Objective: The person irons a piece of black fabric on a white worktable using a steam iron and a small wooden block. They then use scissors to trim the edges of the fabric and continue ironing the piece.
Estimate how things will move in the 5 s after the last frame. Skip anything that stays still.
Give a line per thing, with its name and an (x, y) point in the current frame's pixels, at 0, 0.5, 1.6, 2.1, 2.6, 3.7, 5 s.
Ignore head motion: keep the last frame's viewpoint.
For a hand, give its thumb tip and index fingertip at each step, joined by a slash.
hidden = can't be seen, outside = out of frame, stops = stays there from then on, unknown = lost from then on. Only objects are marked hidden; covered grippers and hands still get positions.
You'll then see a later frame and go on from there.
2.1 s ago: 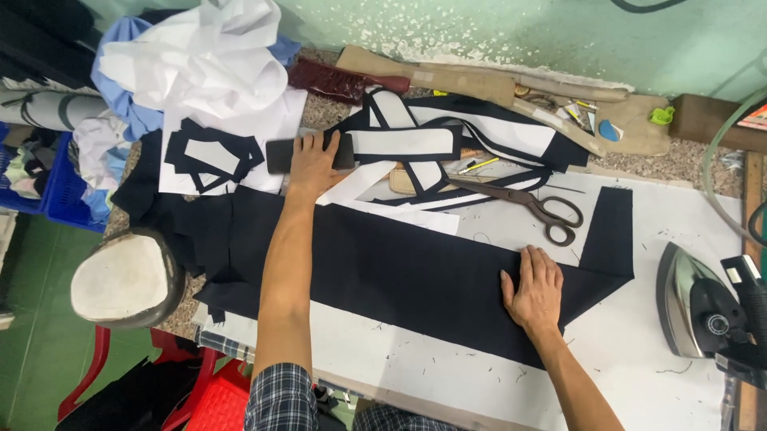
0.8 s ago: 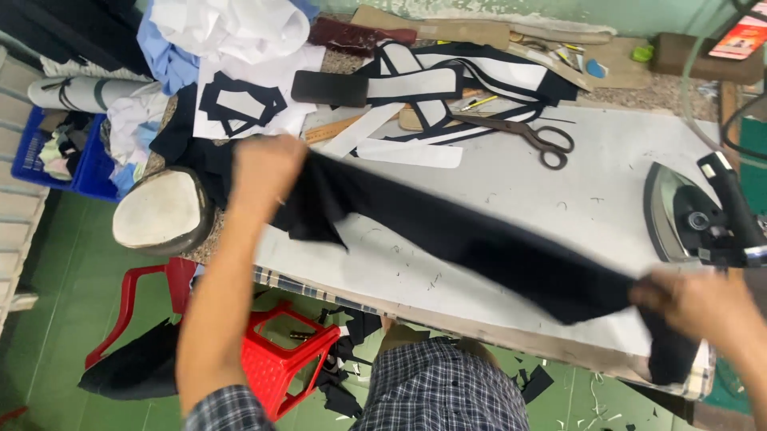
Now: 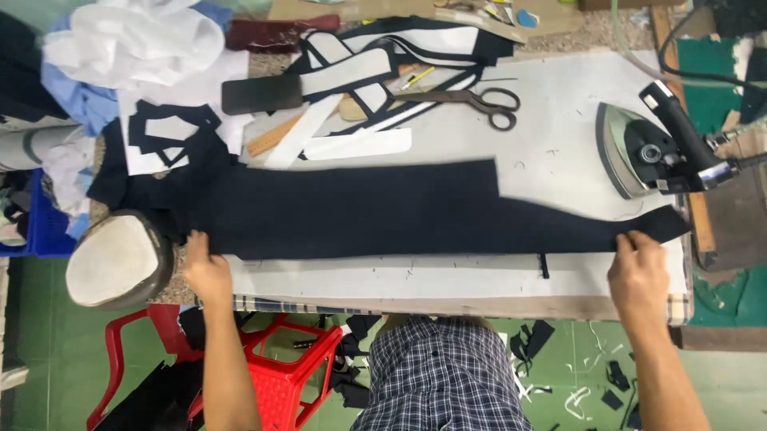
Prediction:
long black fabric piece: (413, 215) (425, 248) (415, 254) (408, 248) stops
white interfacing strip: (357, 145) (357, 145) (357, 145) (357, 145) (358, 167) (433, 287) (444, 262)
left hand: (207, 262)/(203, 232) (242, 287)/(250, 266) (309, 246)/(285, 228) (330, 220)/(306, 203) (333, 223)/(299, 204) (414, 283)/(403, 258) (392, 255)/(396, 253)
right hand: (624, 249)/(623, 235) (647, 323)/(643, 298) (500, 278)/(511, 252) (417, 174)/(409, 167) (399, 192)/(391, 188) (464, 291)/(462, 288) (501, 270)/(505, 260)

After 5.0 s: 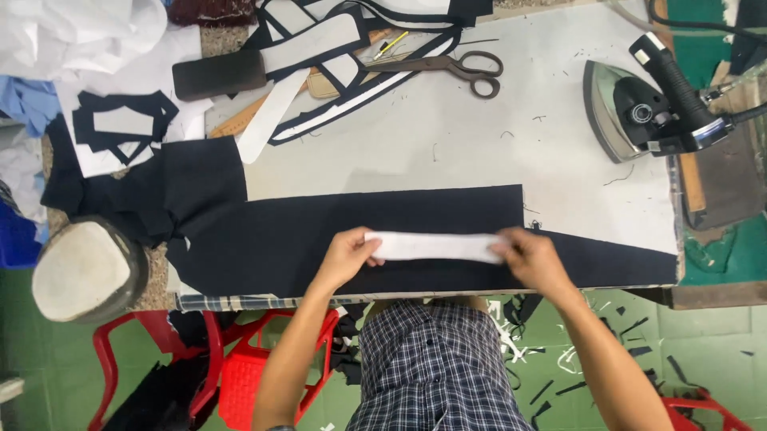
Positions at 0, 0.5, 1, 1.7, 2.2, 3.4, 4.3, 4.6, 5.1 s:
white interfacing strip: (434, 247) (423, 234) (434, 230) (442, 221) stops
steam iron: (638, 111) (634, 109) (595, 146) (598, 145) (597, 147) (534, 183) (501, 200) (501, 200) (482, 199)
left hand: (379, 244)/(383, 241) (433, 270)/(418, 242) (469, 241)/(445, 208) (464, 241)/(439, 209) (460, 239)/(437, 209) (459, 236)/(435, 207) (441, 236)/(413, 212) (433, 238)/(405, 212) (424, 240)/(392, 216)
right hand: (492, 250)/(496, 240) (647, 95)/(682, 67) (607, 137)/(626, 122) (627, 195)/(647, 144) (628, 190)/(647, 143) (539, 185)/(536, 153) (491, 217)/(494, 191) (494, 217)/(494, 191) (470, 221)/(468, 189)

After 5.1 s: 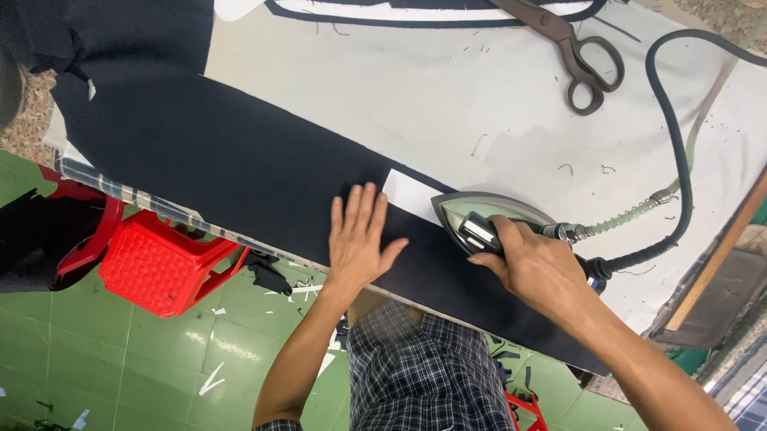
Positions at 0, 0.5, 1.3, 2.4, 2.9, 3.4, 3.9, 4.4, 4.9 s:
steam iron: (497, 231) (497, 232) (496, 232) (490, 230) (428, 201) (421, 196) (430, 195) (430, 201) (420, 214)
dark wooden block: hidden hidden hidden hidden hidden outside outside outside (191, 168)
left hand: (409, 240)/(386, 194) (389, 233)/(370, 193) (281, 194)/(246, 175) (404, 243)/(398, 200) (380, 232)/(358, 191) (271, 101)/(230, 58) outside outside (237, 165)/(205, 137)
right hand: (475, 259)/(494, 219) (479, 252)/(496, 225) (476, 258)/(494, 224) (472, 259)/(488, 219) (402, 224)/(422, 183) (388, 210)/(415, 182) (382, 208)/(413, 193) (386, 209)/(407, 187) (384, 215)/(393, 176)

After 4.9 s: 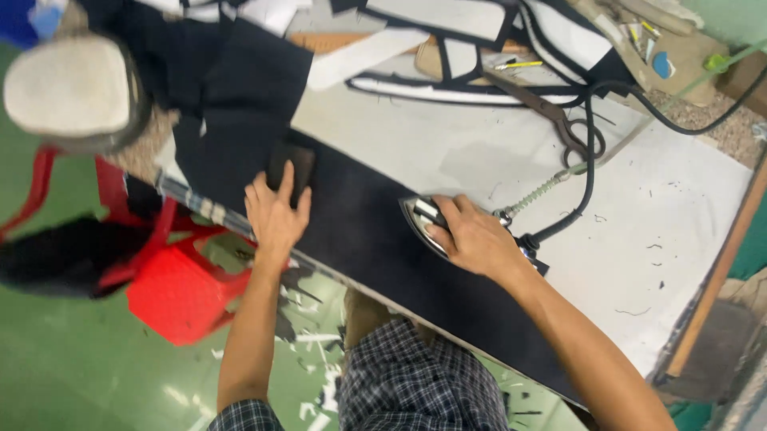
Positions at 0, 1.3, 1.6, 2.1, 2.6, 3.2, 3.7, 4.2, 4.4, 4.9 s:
steam iron: (455, 230) (454, 234) (453, 233) (454, 232) (457, 232) (454, 233) (452, 237) (416, 216) stops
dark wooden block: (288, 180) (283, 183) (281, 183) (288, 184) (303, 186) stops
left hand: (308, 188)/(290, 164) (310, 189)/(288, 165) (309, 188)/(288, 165) (314, 192)/(295, 168) (324, 192)/(302, 168) stops
right hand: (428, 227)/(434, 201) (435, 233)/(450, 215) (436, 231)/(451, 214) (434, 232)/(451, 214) (428, 230)/(443, 203) (426, 231)/(443, 204) (427, 235)/(442, 208) (386, 210)/(401, 186) (389, 209)/(399, 182) (388, 209)/(405, 188)

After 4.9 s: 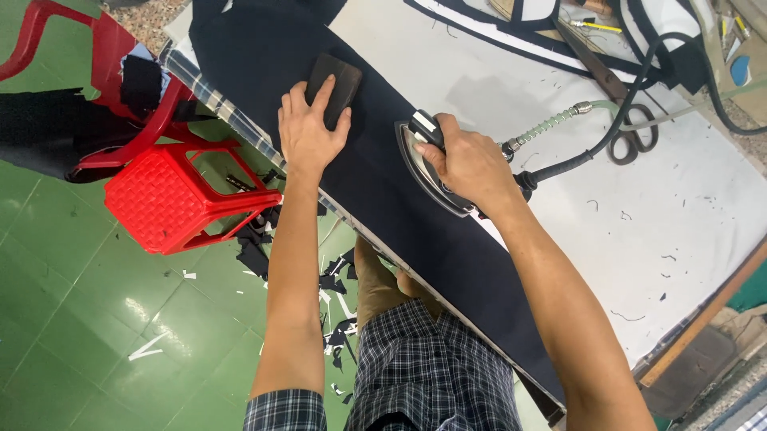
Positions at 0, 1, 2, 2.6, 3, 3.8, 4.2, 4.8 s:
steam iron: (449, 165) (448, 162) (508, 218) (526, 234) (527, 233) (530, 236) stops
dark wooden block: (330, 96) (330, 97) (304, 76) (304, 76) (303, 76) (401, 141) (401, 145) (327, 100)
left hand: (346, 109)/(331, 78) (351, 117)/(331, 78) (324, 93)/(305, 55) (323, 91)/(305, 55) (325, 91)/(304, 55) (400, 166)/(418, 136) (379, 169)/(423, 134) (316, 104)/(343, 79)
right hand: (420, 144)/(441, 128) (421, 144)/(444, 140) (482, 217)/(509, 206) (505, 242)/(534, 236) (506, 242)/(533, 234) (510, 241)/(530, 228) (508, 244)/(530, 227) (502, 246)/(535, 230)

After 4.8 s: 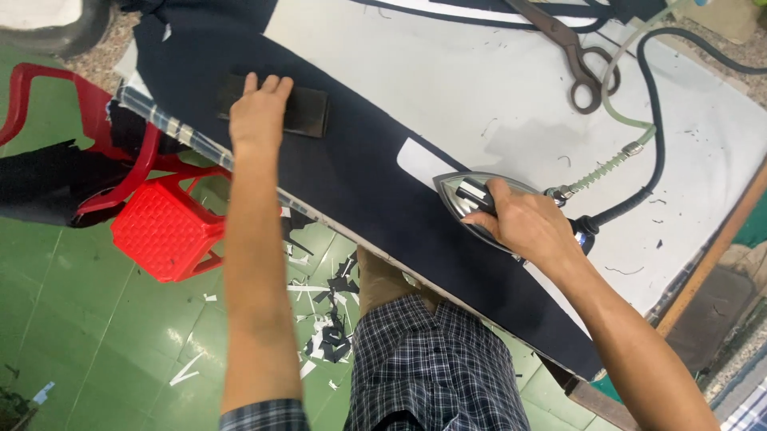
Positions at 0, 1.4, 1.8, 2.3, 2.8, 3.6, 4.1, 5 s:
steam iron: (497, 207) (511, 224) (515, 222) (516, 222) (504, 217) (465, 192) (466, 195) (462, 199)
dark wooden block: (276, 105) (319, 137) (319, 136) (318, 136) (319, 136) (288, 109) stops
left hand: (265, 111)/(287, 82) (306, 165)/(332, 113) (306, 164)/(332, 114) (306, 162)/(334, 113) (316, 159)/(336, 124) (305, 127)/(292, 94) stops
right hand: (465, 219)/(500, 198) (473, 227)/(493, 200) (473, 229)/(493, 204) (473, 228)/(495, 209) (469, 223)/(490, 209) (427, 191)/(450, 179) (429, 191)/(449, 179) (425, 197)/(448, 175)

